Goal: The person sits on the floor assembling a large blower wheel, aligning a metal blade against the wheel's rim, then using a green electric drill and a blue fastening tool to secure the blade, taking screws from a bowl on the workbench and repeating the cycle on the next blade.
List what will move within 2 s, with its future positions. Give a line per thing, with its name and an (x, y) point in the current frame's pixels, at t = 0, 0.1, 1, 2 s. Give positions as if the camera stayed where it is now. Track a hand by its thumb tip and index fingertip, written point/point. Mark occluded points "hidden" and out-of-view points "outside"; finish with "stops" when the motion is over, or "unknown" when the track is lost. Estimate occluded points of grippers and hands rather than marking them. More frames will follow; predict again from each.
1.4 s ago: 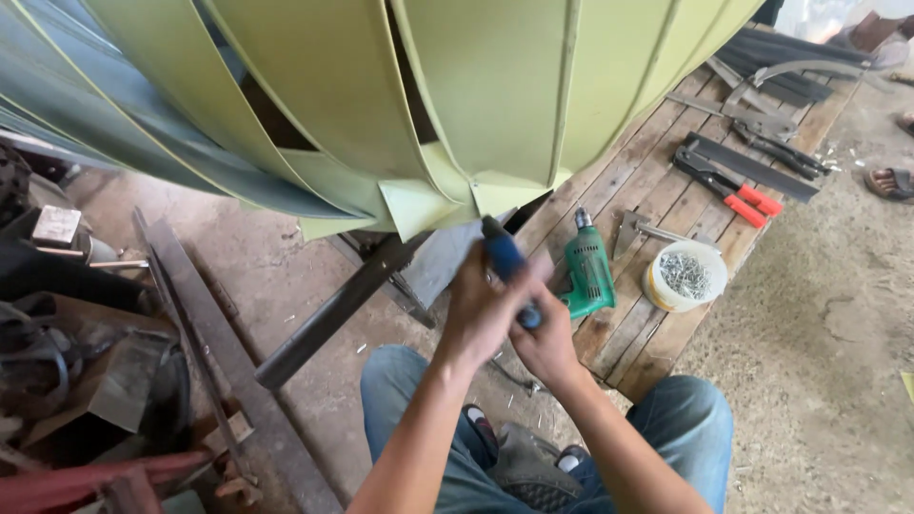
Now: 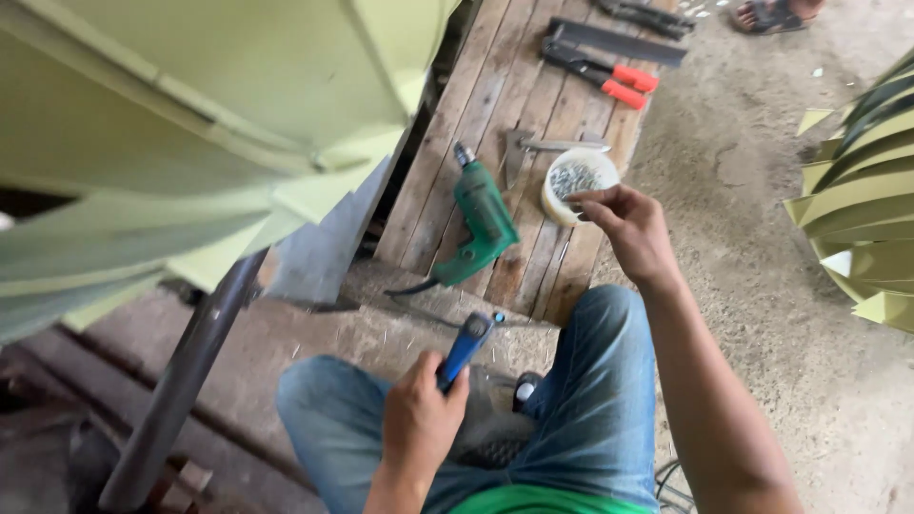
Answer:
small metal rivet: (573, 203) (550, 253) hidden hidden
left hand: (463, 370)/(441, 372) (465, 363)/(445, 362) (461, 395)/(431, 369) (476, 411)/(453, 381)
right hand: (585, 209)/(581, 206) (573, 256)/(570, 255) (467, 343)/(444, 355) (489, 340)/(467, 353)

